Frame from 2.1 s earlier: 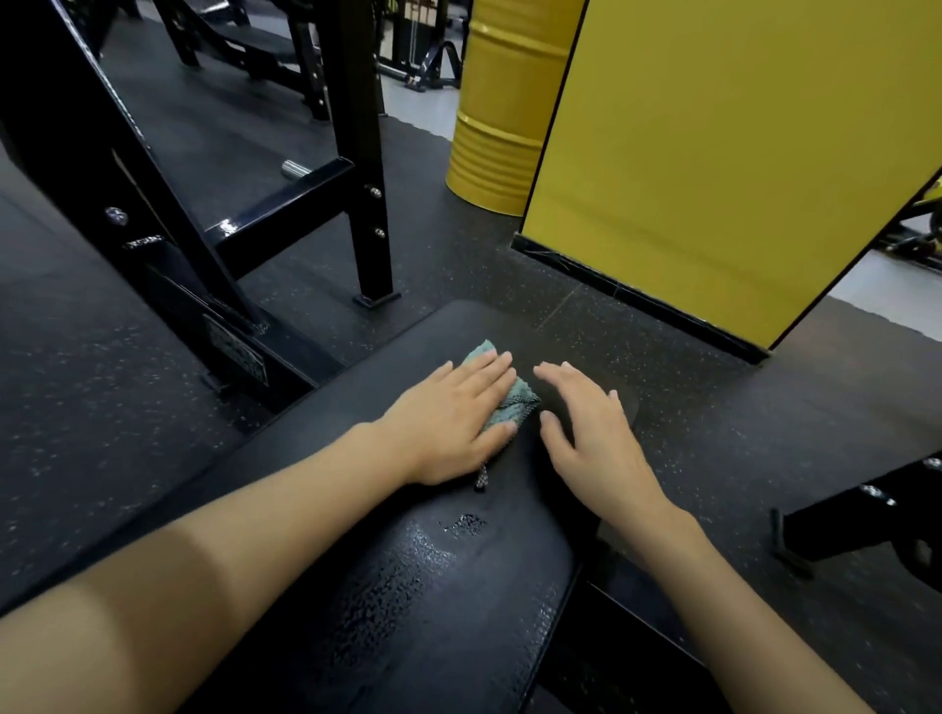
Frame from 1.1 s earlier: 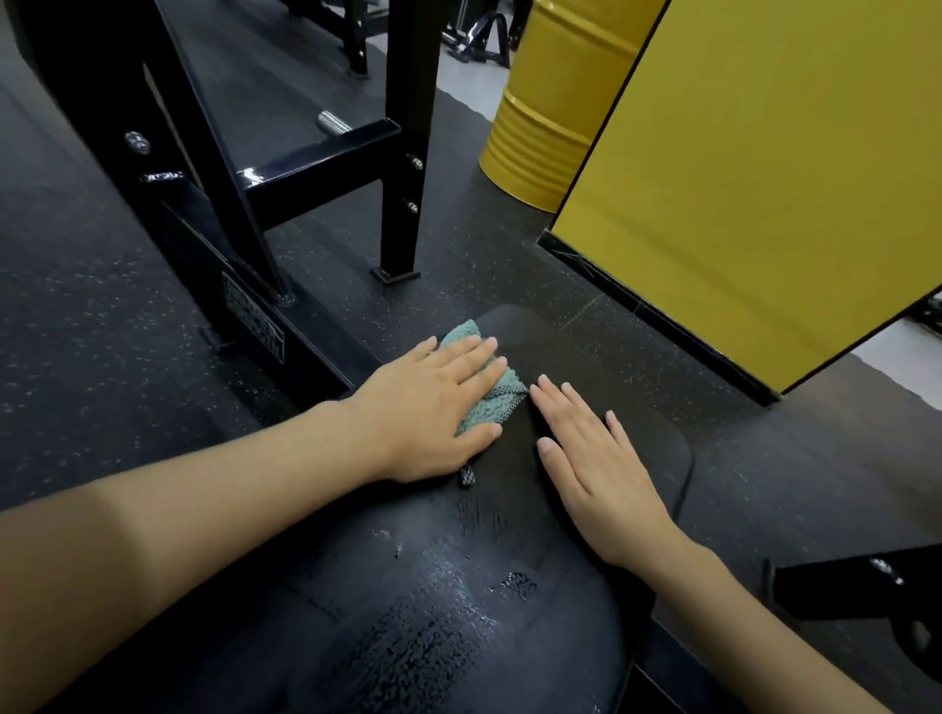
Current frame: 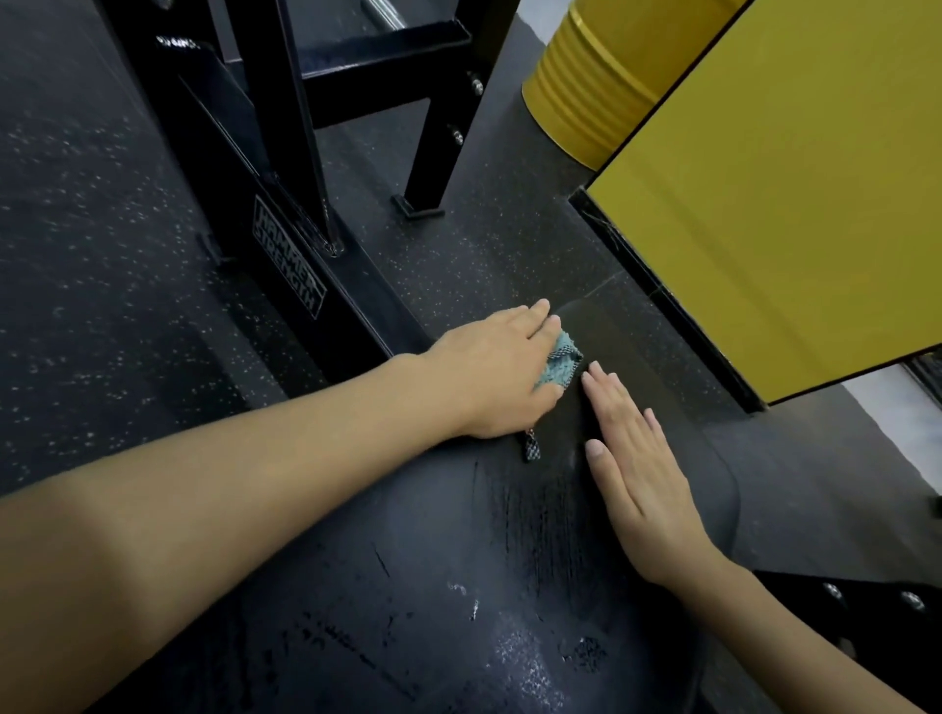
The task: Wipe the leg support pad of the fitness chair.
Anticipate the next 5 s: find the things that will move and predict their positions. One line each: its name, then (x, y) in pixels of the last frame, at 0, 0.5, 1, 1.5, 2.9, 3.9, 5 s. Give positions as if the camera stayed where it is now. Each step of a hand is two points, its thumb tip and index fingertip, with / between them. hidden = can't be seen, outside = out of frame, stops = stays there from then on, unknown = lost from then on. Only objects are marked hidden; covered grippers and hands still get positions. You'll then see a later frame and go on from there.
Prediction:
green cleaning cloth: (556, 364) (586, 326) (551, 365) (581, 338) (502, 395) (438, 438) (309, 537)
left hand: (562, 373)/(557, 299) (597, 333)/(595, 276) (552, 376)/(569, 318) (581, 340)/(592, 297) (503, 391)/(537, 353) (431, 437)/(486, 378) (315, 544)/(391, 460)
right hand: (595, 436)/(582, 372) (592, 434)/(581, 371) (594, 433)/(581, 373) (594, 433)/(582, 372) (578, 468)/(559, 392) (508, 535)/(489, 439) (515, 543)/(491, 440)

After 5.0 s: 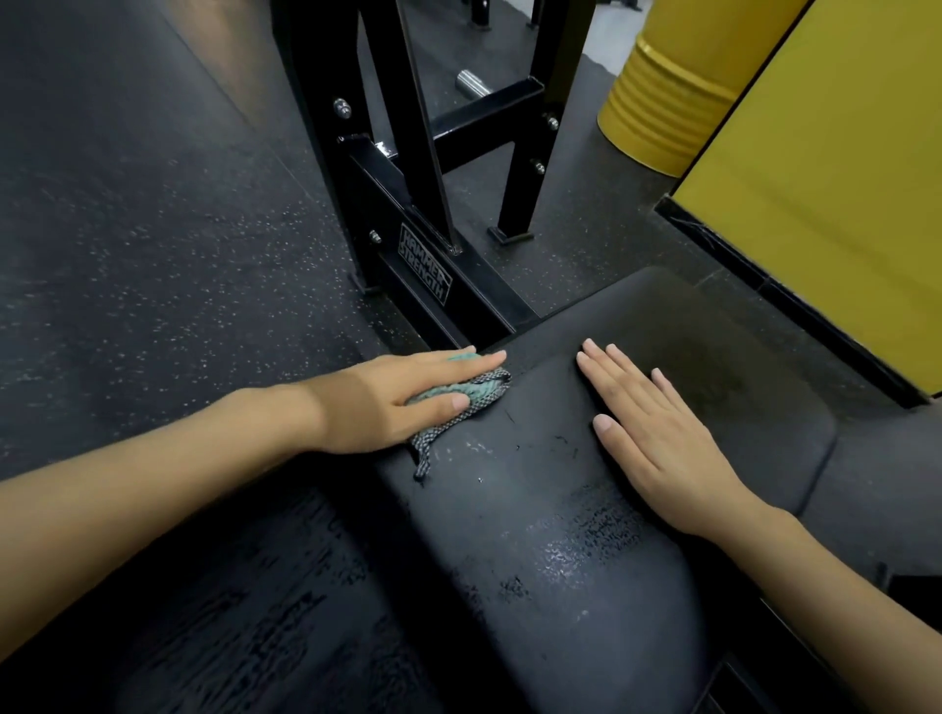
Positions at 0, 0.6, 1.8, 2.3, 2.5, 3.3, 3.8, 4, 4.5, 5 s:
green cleaning cloth: (464, 397) (505, 368) (478, 406) (418, 438) (471, 405) (410, 439) (395, 453) (335, 484) (423, 428) (318, 493)
left hand: (468, 400)/(510, 352) (507, 365)/(537, 319) (466, 400)/(499, 349) (407, 438)/(451, 388) (457, 401)/(490, 355) (391, 439)/(437, 384) (378, 452)/(430, 400) (319, 488)/(381, 424) (401, 431)/(442, 378) (296, 498)/(360, 430)
right hand: (602, 414)/(580, 353) (601, 415)/(578, 355) (526, 457)/(516, 382) (526, 458)/(516, 382) (525, 457)/(515, 381) (528, 459)/(515, 382) (527, 460)/(516, 385) (521, 469)/(516, 388) (403, 583)/(409, 473) (400, 584)/(408, 471)

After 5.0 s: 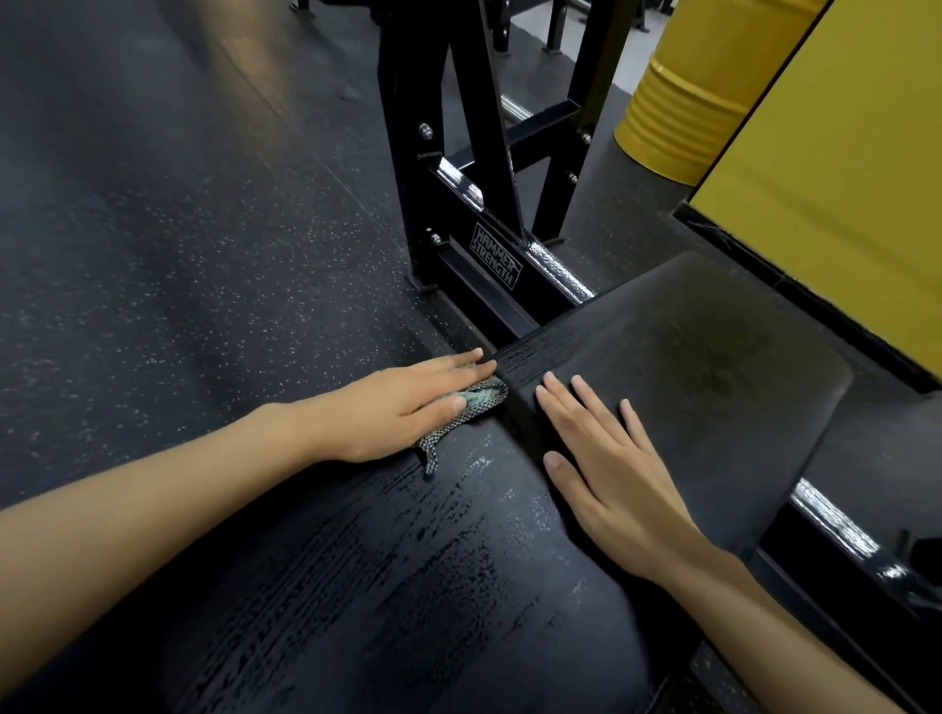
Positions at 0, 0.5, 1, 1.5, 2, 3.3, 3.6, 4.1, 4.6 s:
green cleaning cloth: (471, 402) (531, 366) (444, 415) (482, 392) (395, 445) (372, 451) (384, 442) (316, 485) (320, 478)
left hand: (462, 400)/(494, 361) (520, 364)/(541, 330) (432, 418)/(470, 376) (471, 388)/(501, 351) (384, 448)/(432, 402) (371, 447)/(411, 395) (381, 437)/(419, 386) (309, 481)/(357, 426) (306, 478)/(356, 422)
right hand: (548, 449)/(537, 383) (548, 445)/(536, 382) (549, 447)/(534, 383) (549, 447)/(536, 384) (548, 447)/(535, 385) (392, 520)/(395, 428) (397, 516)/(398, 429) (401, 509)/(392, 427) (402, 505)/(392, 426)

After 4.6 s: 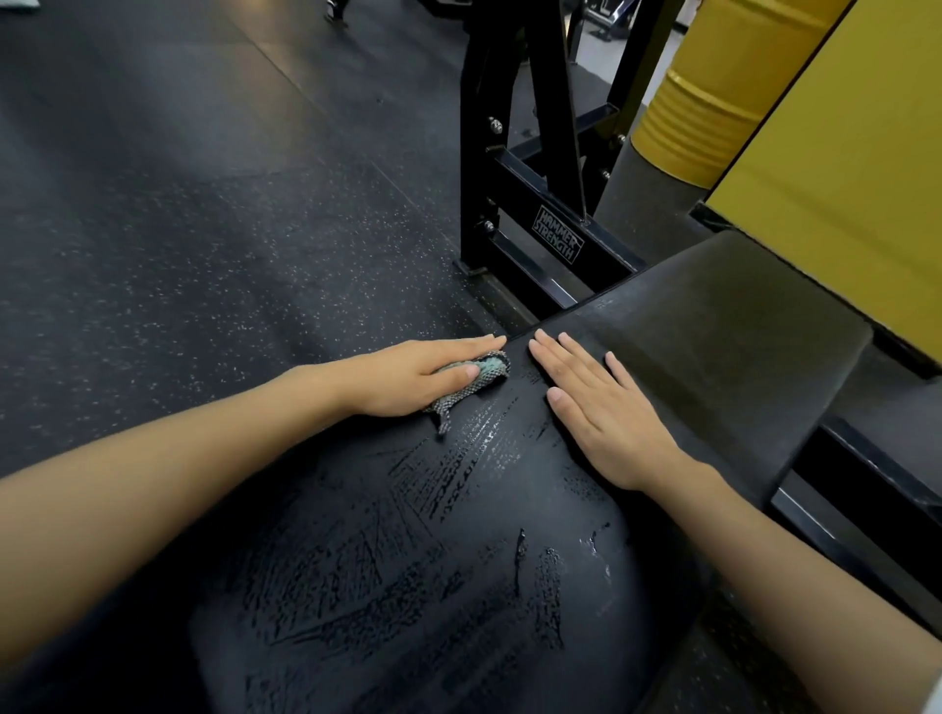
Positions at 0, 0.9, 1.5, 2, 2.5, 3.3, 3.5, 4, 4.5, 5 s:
green cleaning cloth: (478, 375) (393, 424) (426, 403) (358, 441) (406, 407) (286, 476) (324, 454) (267, 490) (292, 473) (314, 468)
left hand: (474, 371)/(501, 337) (387, 422)/(425, 380) (419, 398)/(451, 358) (358, 440)/(400, 391) (405, 405)/(436, 362) (285, 473)/(340, 419) (322, 449)/(366, 400) (259, 494)/(311, 430) (290, 469)/(339, 413) (310, 466)/(353, 405)
right hand: (555, 386)/(530, 339) (556, 385)/(529, 339) (554, 383)/(530, 337) (516, 429)/(508, 367) (453, 481)/(436, 405) (452, 482)/(431, 405) (453, 481)/(430, 405) (452, 483)/(431, 408) stops

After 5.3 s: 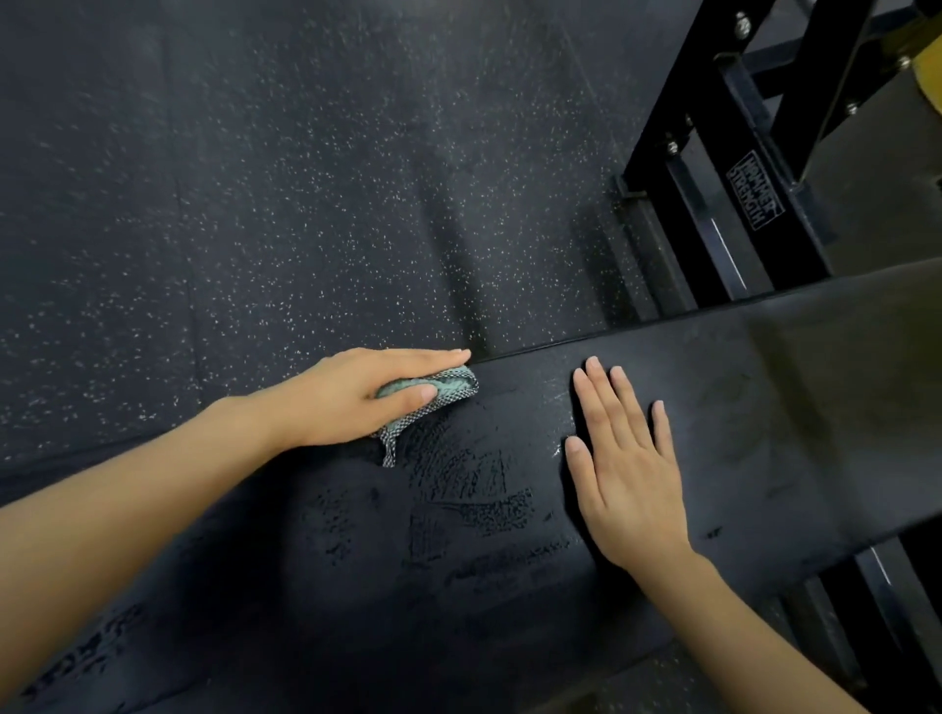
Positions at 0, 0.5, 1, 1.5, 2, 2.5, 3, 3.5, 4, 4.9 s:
green cleaning cloth: (433, 393) (498, 375) (431, 398) (419, 394) (405, 393) (345, 409) (406, 412) (290, 434) (392, 408) (185, 453)
left hand: (432, 390)/(471, 351) (499, 368)/(532, 330) (423, 398)/(465, 351) (418, 391)/(461, 349) (411, 386)/(449, 359) (349, 398)/(400, 365) (406, 401)/(450, 365) (284, 425)/(347, 388) (389, 393)/(438, 360) (177, 447)/(249, 405)
right hand: (578, 434)/(580, 371) (579, 432)/(582, 371) (479, 474)/(516, 415) (437, 484)/(479, 424) (434, 485)/(478, 424) (432, 487)/(476, 428) (433, 486)/(478, 426) (435, 486)/(478, 425) (439, 484)/(482, 423) (238, 505)/(308, 448)

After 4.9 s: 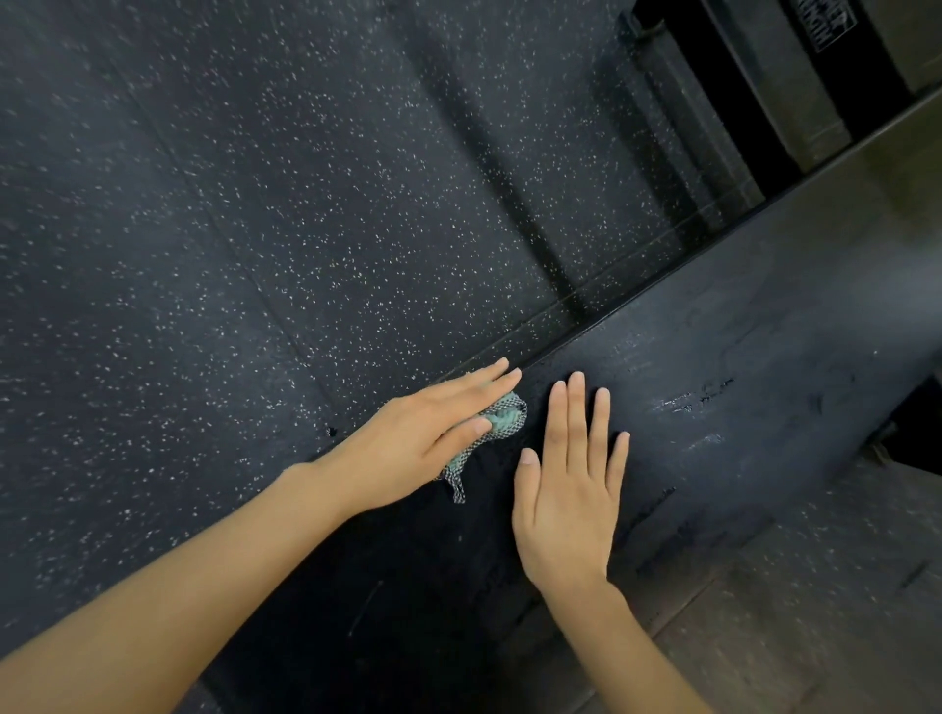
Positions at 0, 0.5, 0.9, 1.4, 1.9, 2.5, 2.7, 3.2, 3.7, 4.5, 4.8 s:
green cleaning cloth: (493, 423) (542, 382) (443, 450) (442, 444) (443, 456) (351, 507) (367, 494) (396, 472) (259, 568) (315, 534) (224, 606)
left hand: (488, 420)/(520, 368) (535, 370)/(561, 325) (436, 444)/(472, 390) (437, 438)/(467, 385) (436, 453)/(464, 391) (344, 502)/(374, 440) (357, 490)/(385, 431) (386, 463)/(413, 410) (246, 574)/(286, 498) (303, 532)/(330, 467) (213, 606)/(240, 532)
right hand: (534, 448)/(564, 388) (534, 447)/(565, 384) (536, 448)/(566, 384) (536, 448)/(566, 383) (538, 449)/(566, 382) (528, 457)/(561, 392) (417, 548)/(436, 471) (386, 587)/(390, 507) stops

